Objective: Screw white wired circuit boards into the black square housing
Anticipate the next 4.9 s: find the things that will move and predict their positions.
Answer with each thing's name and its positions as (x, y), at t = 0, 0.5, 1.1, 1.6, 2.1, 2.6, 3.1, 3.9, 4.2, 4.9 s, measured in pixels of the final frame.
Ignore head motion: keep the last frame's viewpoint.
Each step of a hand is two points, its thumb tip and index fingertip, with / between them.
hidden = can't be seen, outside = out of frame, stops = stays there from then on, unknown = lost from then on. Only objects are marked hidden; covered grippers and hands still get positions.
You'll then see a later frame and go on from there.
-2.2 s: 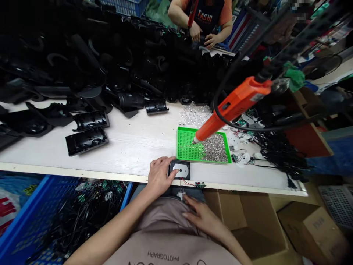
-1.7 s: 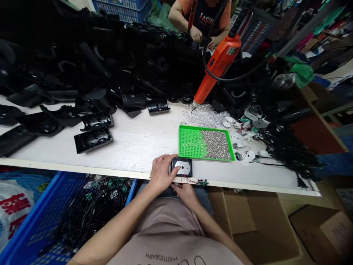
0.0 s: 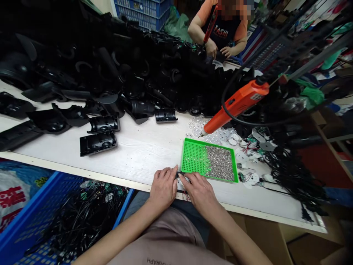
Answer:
orange electric screwdriver: (236, 105) (224, 90) (248, 151) (220, 149) (270, 167) (237, 175) (235, 188) (216, 148) (258, 161) (214, 181)
white round wired circuit board: (180, 181) (187, 183) (187, 183) (186, 183) (186, 183) (186, 182) (185, 183) (185, 183) (186, 183) (180, 182)
left hand: (175, 180)/(178, 166) (181, 187)/(192, 174) (184, 184)/(186, 175) (185, 184)/(185, 176) (185, 184)/(186, 176) (185, 185)/(186, 176) (184, 185)/(187, 176) (183, 184)/(178, 167) (185, 186)/(179, 168) (182, 183)/(179, 169)
right hand: (189, 187)/(178, 176) (200, 106)/(228, 88) (230, 153)/(218, 137) (207, 155)/(195, 146) (263, 176)/(227, 144) (226, 186)/(209, 161) (220, 185)/(203, 161) (200, 150)/(195, 139) (232, 164)/(212, 137) (187, 186)/(182, 178)

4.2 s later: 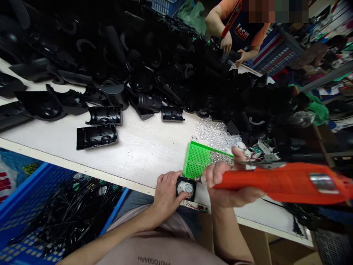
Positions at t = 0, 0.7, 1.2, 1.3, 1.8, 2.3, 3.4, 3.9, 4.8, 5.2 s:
orange electric screwdriver: (279, 183) (223, 196) (242, 159) (232, 154) (221, 157) (244, 200) (279, 181) (223, 152) (256, 206) (257, 210)
right hand: (259, 188)/(232, 150) (198, 201)/(190, 189) (227, 165)/(216, 146) (218, 159)/(206, 146) (207, 159)/(201, 145) (227, 210)/(211, 172) (250, 185)/(233, 152) (206, 158)/(198, 151) (249, 225)/(223, 179) (247, 229)/(222, 177)

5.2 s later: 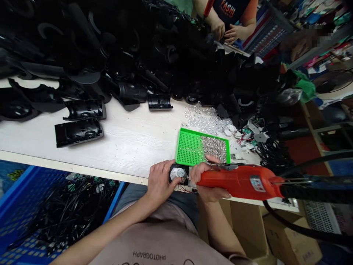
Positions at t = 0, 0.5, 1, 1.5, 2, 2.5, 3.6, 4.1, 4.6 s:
orange electric screwdriver: (238, 182) (277, 178) (281, 193) (275, 192) (230, 181) (230, 186) (219, 178) (218, 187) (206, 173)
left hand: (180, 175)/(176, 162) (176, 177)/(177, 162) (181, 187)/(184, 187) (175, 181)/(173, 163) (176, 179)/(174, 163) (176, 180)/(174, 164) stops
right hand: (229, 201)/(207, 157) (278, 196)/(230, 152) (282, 219)/(223, 161) (268, 211)/(225, 161) (215, 194)/(198, 164) (217, 195)/(197, 163) (209, 193)/(191, 157) (200, 199)/(184, 168) (190, 184)/(171, 160)

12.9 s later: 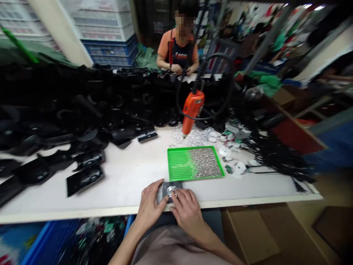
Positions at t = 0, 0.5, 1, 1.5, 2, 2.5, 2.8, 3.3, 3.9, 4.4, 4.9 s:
white wired circuit board with black power cord: (239, 169) (239, 169) (243, 167) (264, 158) (266, 172) (253, 171) (246, 162) (238, 154) (254, 169) (282, 199) (246, 177)
right hand: (171, 207)/(170, 194) (269, 174)/(263, 172) (260, 163)/(254, 163) (288, 147)/(281, 147) (297, 155)/(288, 156) (278, 163)/(270, 162) (297, 151)/(287, 148) (290, 168)/(281, 165) outside outside outside

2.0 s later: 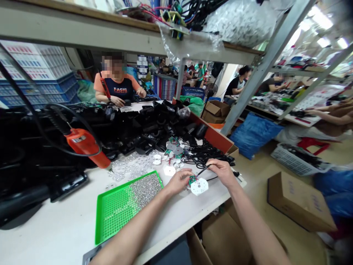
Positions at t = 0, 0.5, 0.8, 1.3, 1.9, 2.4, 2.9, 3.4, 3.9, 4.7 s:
clear plastic lens piece: (99, 264) (99, 264) (99, 264) (99, 264) (99, 264) (99, 264) (99, 264) (99, 264) (99, 264) outside
white wired circuit board with black power cord: (199, 186) (189, 190) (181, 183) (176, 175) (184, 191) (196, 221) (179, 203) (170, 214) (142, 249) outside
left hand: (196, 178)/(194, 176) (192, 173)/(189, 173) (182, 169)/(183, 173) (186, 178)/(187, 178) (188, 186)/(184, 195) (201, 221)/(199, 203) (180, 211)/(187, 203) (170, 226)/(178, 219) outside/(143, 233) outside/(101, 263)
right hand: (207, 165)/(205, 166) (200, 175)/(196, 176) (206, 162)/(202, 160) (216, 173)/(211, 173) (238, 147)/(248, 141) (255, 132)/(258, 126) (261, 144)/(257, 141) (202, 195)/(195, 180) (146, 252)/(130, 233) outside

